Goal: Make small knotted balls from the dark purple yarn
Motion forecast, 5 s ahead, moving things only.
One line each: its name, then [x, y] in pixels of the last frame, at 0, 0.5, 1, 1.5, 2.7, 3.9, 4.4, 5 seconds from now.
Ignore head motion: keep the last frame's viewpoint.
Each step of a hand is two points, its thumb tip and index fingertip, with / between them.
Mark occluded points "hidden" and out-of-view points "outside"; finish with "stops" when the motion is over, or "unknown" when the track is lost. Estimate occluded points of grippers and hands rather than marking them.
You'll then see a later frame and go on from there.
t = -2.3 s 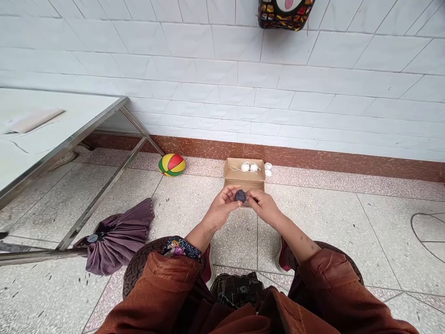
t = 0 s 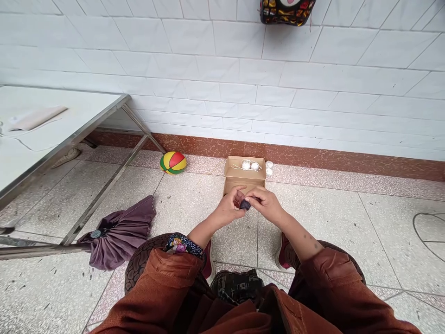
dark purple yarn ball: [245, 205] [241, 195] [241, 198] [240, 194] [246, 202] [240, 195] [245, 202] [234, 191]
left hand: [247, 212]/[247, 189] [244, 202]/[245, 192] [246, 202]/[243, 196] [244, 200]/[242, 190] [245, 207]/[244, 196] [239, 199]/[239, 191] [243, 206]/[242, 193] [236, 195]/[234, 188]

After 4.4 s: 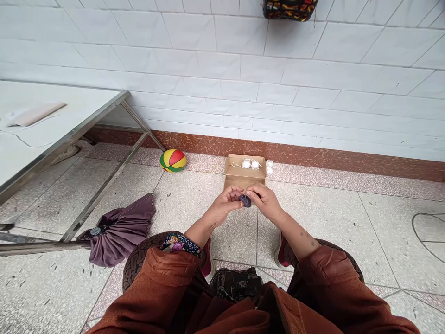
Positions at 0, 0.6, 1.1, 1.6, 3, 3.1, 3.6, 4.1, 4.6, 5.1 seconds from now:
dark purple yarn ball: [245, 200] [235, 189] [242, 195] [238, 196] [237, 192] [236, 191] [243, 202] [240, 195] [239, 196] [246, 205]
left hand: [244, 204]/[243, 192] [237, 194]/[234, 186] [240, 200]/[240, 185] [240, 202]/[238, 190] [235, 197]/[236, 183] [234, 194]/[233, 183] [241, 208]/[242, 190] [238, 200]/[241, 190] [240, 200]/[242, 190] [245, 209]/[248, 190]
right hand: [247, 192]/[246, 197] [240, 202]/[240, 206] [245, 193]/[244, 197] [242, 202]/[240, 204] [242, 197]/[241, 202] [240, 199]/[239, 204] [246, 197]/[244, 200] [245, 197]/[243, 201] [245, 205]/[242, 207] [250, 194]/[247, 197]

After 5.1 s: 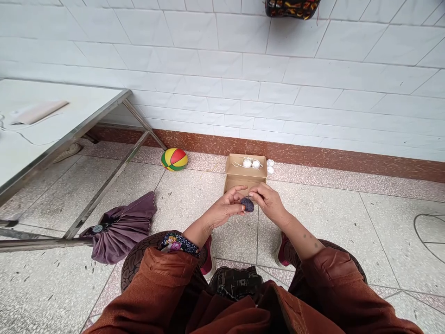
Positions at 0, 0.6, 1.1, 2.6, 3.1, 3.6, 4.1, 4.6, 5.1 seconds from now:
dark purple yarn ball: [247, 204] [238, 192] [246, 202] [237, 190] [242, 206] [246, 219] [245, 248] [249, 255] [256, 287]
left hand: [246, 208]/[249, 189] [238, 196]/[240, 187] [246, 208]/[244, 199] [237, 196]/[239, 186] [242, 210]/[245, 199] [244, 229]/[245, 219] [248, 257]/[245, 237] [251, 283]/[246, 251] [260, 299]/[250, 274]
right hand: [251, 193]/[247, 196] [244, 200]/[244, 204] [248, 195]/[246, 198] [241, 200]/[241, 203] [249, 202]/[248, 205] [251, 226]/[250, 230] [257, 271]/[251, 262] [256, 263]/[253, 264] [257, 272]/[253, 268]

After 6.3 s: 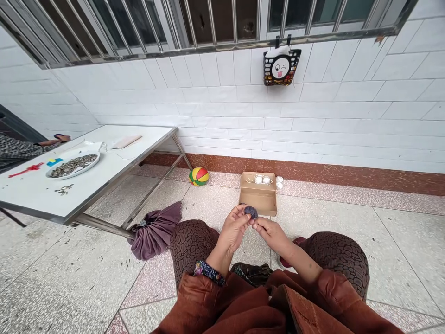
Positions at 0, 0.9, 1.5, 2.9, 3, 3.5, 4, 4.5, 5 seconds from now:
dark purple yarn ball: [251, 212] [249, 215] [258, 219] [254, 220] [258, 226] [258, 221] stops
left hand: [252, 216]/[247, 208] [252, 218]/[248, 210] [258, 224]/[257, 210] [259, 225]/[257, 216] [262, 230]/[262, 221] [257, 221]/[258, 214] [261, 229]/[255, 213] [259, 225]/[260, 218] [263, 229]/[261, 219]
right hand: [255, 223]/[253, 229] [258, 231]/[257, 235] [261, 215]/[262, 221] [260, 230]/[258, 232] [261, 223]/[259, 225] [262, 225]/[262, 231] [262, 229]/[259, 231] [264, 226]/[265, 233] [263, 231]/[260, 233]

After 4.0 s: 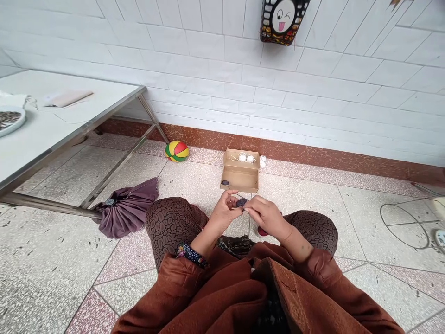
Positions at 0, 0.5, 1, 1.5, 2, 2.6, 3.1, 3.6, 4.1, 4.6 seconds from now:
dark purple yarn ball: [241, 203] [242, 203] [243, 202] [239, 200] [247, 209] [240, 200] [244, 207] [242, 201] [247, 210] [241, 202]
left hand: [245, 209]/[239, 193] [244, 206]/[244, 198] [247, 209]/[245, 199] [244, 205]/[239, 194] [250, 215]/[247, 204] [242, 205]/[238, 195] [248, 214]/[242, 200] [244, 206]/[236, 192] [249, 216]/[244, 197] [244, 208]/[237, 195]
right hand: [246, 209]/[242, 211] [248, 206]/[248, 212] [248, 211]/[244, 213] [246, 211]/[245, 215] [251, 206]/[248, 208] [246, 212]/[244, 215] [250, 211]/[246, 212] [247, 210]/[246, 215] [252, 202]/[247, 204] [248, 211]/[245, 215]

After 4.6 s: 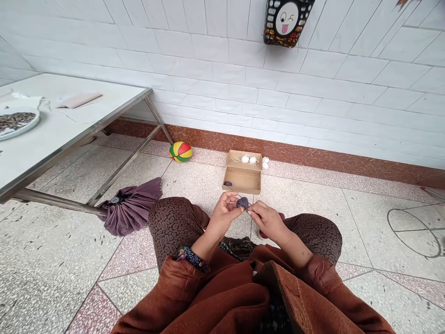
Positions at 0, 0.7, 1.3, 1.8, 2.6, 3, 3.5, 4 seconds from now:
small dark purple yarn skein: [227, 184] [227, 184] [227, 184] [227, 184] [237, 180] [229, 181] [236, 184] [237, 184]
right hand: [249, 212]/[247, 216] [251, 205]/[248, 209] [251, 201]/[248, 203] [246, 218]/[244, 220] [248, 212]/[245, 213] [247, 218]/[243, 219] [250, 208]/[250, 212] [248, 216]/[244, 219]

